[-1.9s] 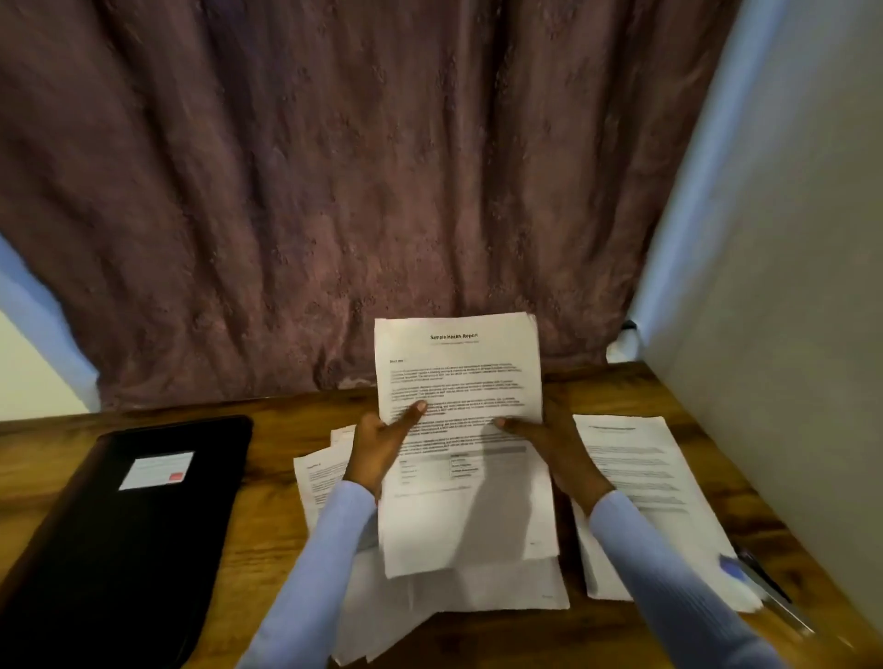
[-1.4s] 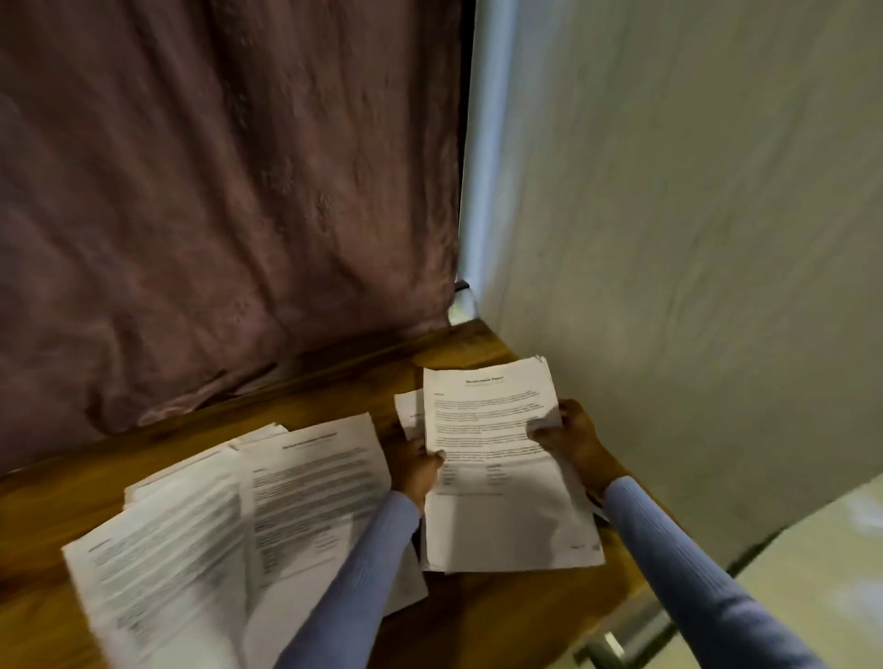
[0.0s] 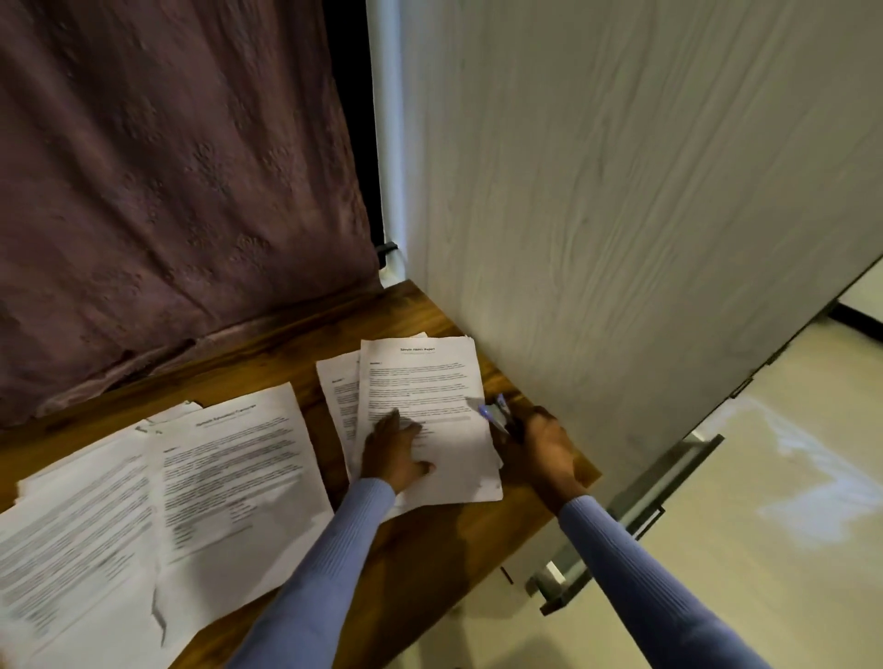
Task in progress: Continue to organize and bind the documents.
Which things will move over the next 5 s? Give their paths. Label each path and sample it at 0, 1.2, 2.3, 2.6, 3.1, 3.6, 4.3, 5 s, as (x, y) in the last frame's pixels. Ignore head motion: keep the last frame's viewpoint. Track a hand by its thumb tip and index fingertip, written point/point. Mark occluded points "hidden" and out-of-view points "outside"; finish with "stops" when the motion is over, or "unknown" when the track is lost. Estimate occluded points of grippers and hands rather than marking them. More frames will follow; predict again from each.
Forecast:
printed health report paper stack: (425, 417) (442, 400) stops
printed education transcript paper stack: (172, 521) (173, 524) (146, 555) (161, 547) (143, 545) (149, 539) (140, 546) (148, 540)
left hand: (434, 459)/(420, 420) (177, 586)/(157, 540) outside outside outside outside outside/(1, 576) outside/(15, 563)
right hand: (504, 432)/(511, 422) (188, 553)/(188, 522) (143, 614)/(102, 598) (149, 592)/(105, 576) (3, 585)/(54, 547) (95, 532)/(75, 487) (17, 560)/(41, 548) (17, 567)/(47, 552)

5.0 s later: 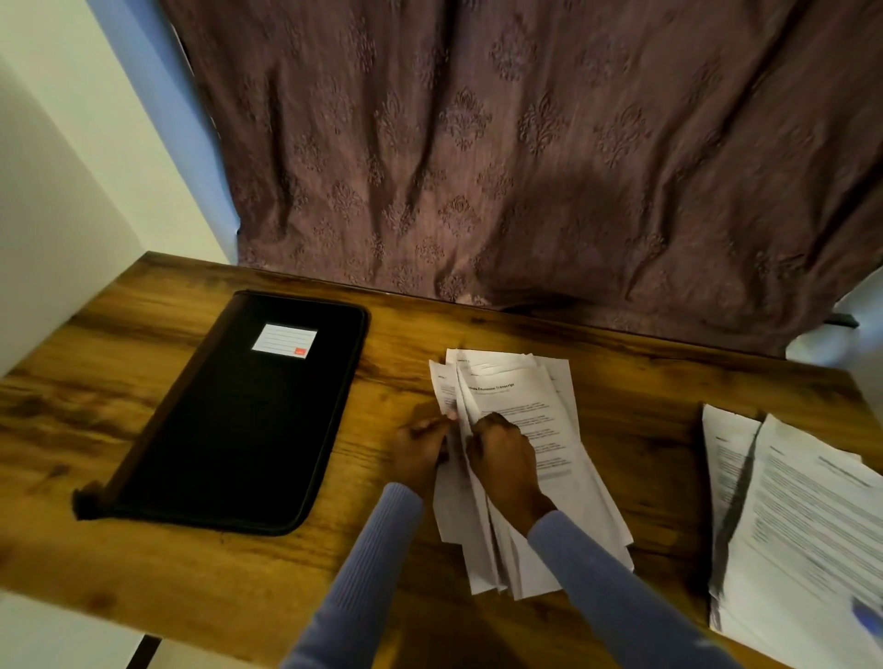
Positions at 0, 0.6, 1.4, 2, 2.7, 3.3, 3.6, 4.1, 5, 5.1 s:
printed education transcript paper stack: (521, 466) (528, 463) (534, 455) (497, 418) (532, 440) (535, 483) (534, 451) (536, 462) stops
left hand: (450, 417)/(456, 419) (438, 413)/(442, 411) (464, 403)/(459, 405) (447, 445)/(439, 431) (439, 423)/(432, 390) (456, 444)/(446, 417) (451, 429)/(446, 412) (455, 458)/(447, 442) stops
right hand: (465, 428)/(474, 427) (465, 428)/(482, 418) (471, 430)/(490, 391) (568, 481)/(599, 465) (626, 463)/(646, 423) (625, 482)/(638, 418) (611, 460)/(636, 421) (614, 482)/(638, 441) (628, 485)/(638, 423) (625, 490)/(633, 430)

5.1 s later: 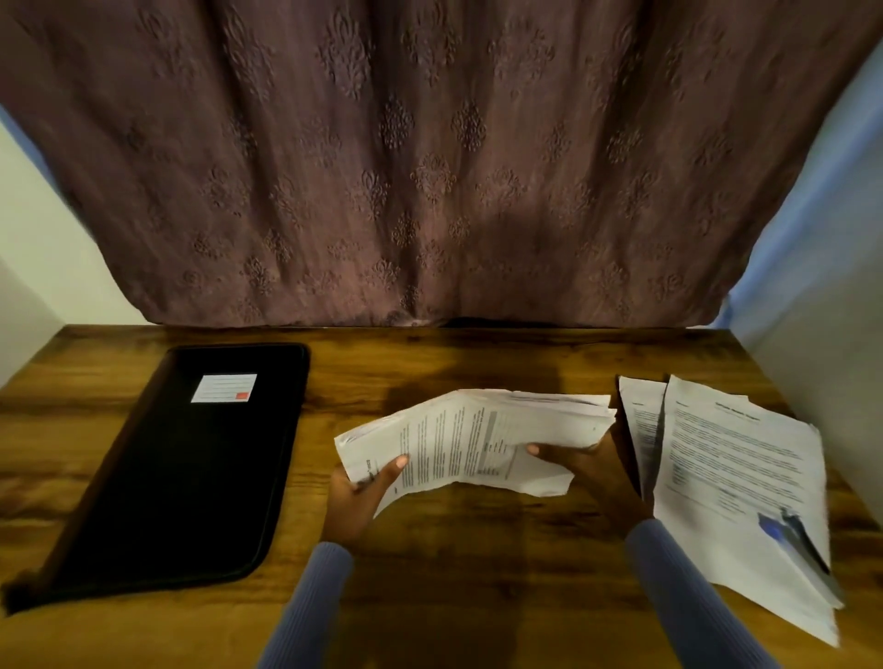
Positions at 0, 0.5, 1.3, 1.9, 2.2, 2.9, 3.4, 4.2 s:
printed education transcript paper stack: (472, 441) (468, 443) (470, 449) (474, 445) (470, 451) (449, 432) (447, 430) (442, 447)
left hand: (402, 467)/(391, 442) (398, 468)/(388, 443) (402, 464)/(393, 443) (367, 415)/(372, 398) (363, 413)/(370, 405) (337, 391)/(339, 376) (337, 394)/(337, 384) (336, 432)/(338, 421)
right hand: (539, 450)/(547, 403) (560, 419)/(563, 402) (593, 401)/(582, 391) (639, 425)/(593, 375) (587, 384)/(578, 386) (550, 439)/(547, 431) (553, 455)/(553, 442) (573, 440)/(569, 431)

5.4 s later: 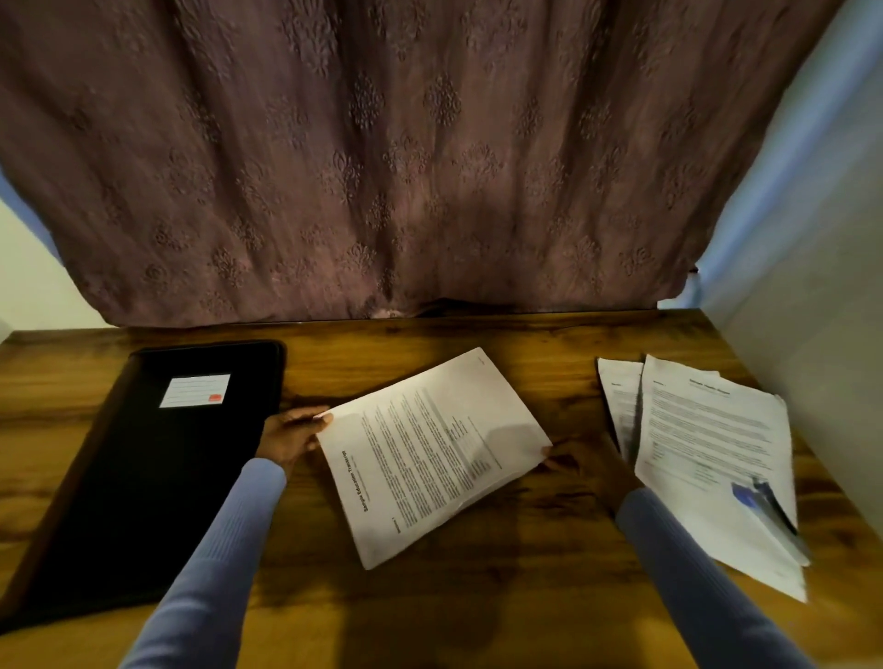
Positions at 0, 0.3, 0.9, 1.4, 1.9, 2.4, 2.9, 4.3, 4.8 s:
printed education transcript paper stack: (428, 451) (434, 459) (445, 458) (444, 459) (452, 451) (465, 445) (469, 446) (463, 456) (473, 454)
left hand: (330, 424)/(327, 412) (339, 451)/(325, 442) (380, 541)/(364, 523) (380, 543)/(372, 529) (402, 542)/(396, 532) (431, 532)/(424, 521) (427, 525)/(418, 514) (385, 446)/(373, 429) (398, 468)/(388, 449)
right hand: (542, 455)/(546, 442) (548, 466)/(558, 446) (553, 471)/(565, 452) (546, 470)/(556, 447) (536, 470)/(540, 455) (446, 538)/(450, 517) (438, 546)/(445, 523) (538, 422)/(551, 390) (543, 436)/(550, 402)

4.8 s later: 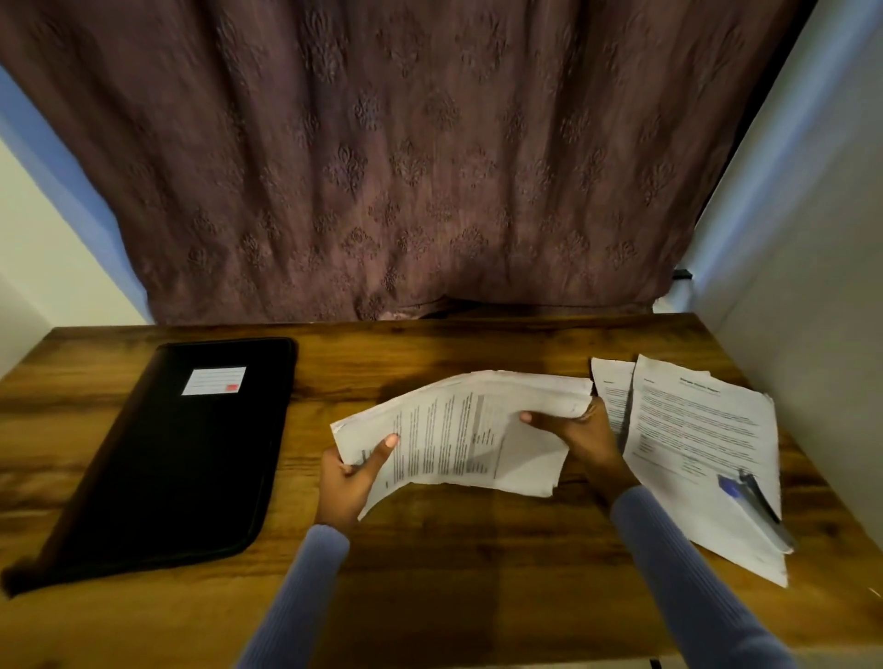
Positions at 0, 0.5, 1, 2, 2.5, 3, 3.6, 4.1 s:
printed education transcript paper stack: (462, 433) (447, 410) (424, 405) (454, 428) (471, 428) (502, 413) (496, 414) (484, 413)
blue and silver stapler: (755, 508) (755, 508) (755, 508) (755, 508) (755, 508) (745, 488) (614, 497) (562, 503)
left hand: (393, 443)/(385, 427) (379, 389)/(372, 381) (364, 394)/(359, 388) (469, 501)/(450, 476) (510, 486)/(491, 468) (559, 472)/(525, 458) (539, 467)/(510, 450) (515, 467)/(497, 449)
right hand: (528, 418)/(536, 388) (519, 401)/(522, 381) (529, 400)/(533, 392) (466, 517)/(466, 493) (582, 499)/(588, 492) (742, 497)/(762, 478) (605, 484)/(594, 487) (550, 487)/(540, 486)

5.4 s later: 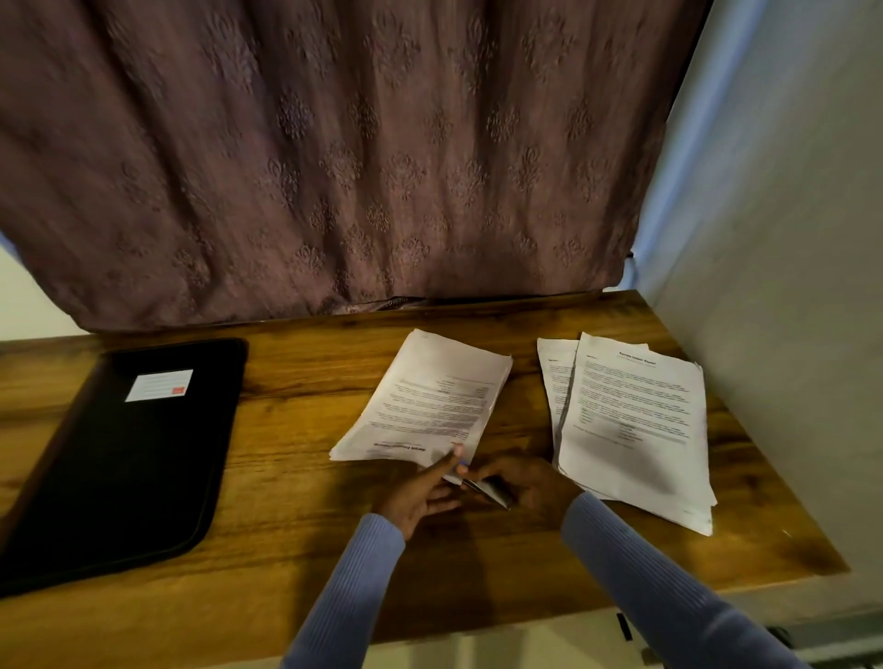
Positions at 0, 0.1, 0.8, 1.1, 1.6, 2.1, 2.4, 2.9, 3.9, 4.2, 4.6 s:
printed education transcript paper stack: (430, 400) (429, 400) (427, 401) (437, 410) (443, 412) (443, 412) (443, 412) (435, 407) (402, 346) (416, 379) (452, 366)
blue and silver stapler: (481, 487) (480, 489) (494, 489) (553, 461) (730, 496) (739, 496) stops
left hand: (467, 450)/(454, 451) (474, 464)/(464, 458) (474, 463)/(465, 455) (483, 458)/(479, 477) (698, 488)/(701, 487) (617, 456)/(627, 457) (460, 460)/(458, 457) (422, 451)/(395, 452) (355, 313)/(232, 264) (371, 372)/(364, 357) (412, 335)/(406, 324)
right hand: (460, 478)/(462, 473) (460, 481)/(458, 472) (462, 479)/(459, 460) (535, 471)/(546, 457) (733, 486)/(747, 481) (644, 451)/(654, 426) (489, 434)/(478, 426) (465, 453)/(451, 448) (446, 338)/(443, 316) (453, 381)/(458, 347) (492, 348)/(502, 323)

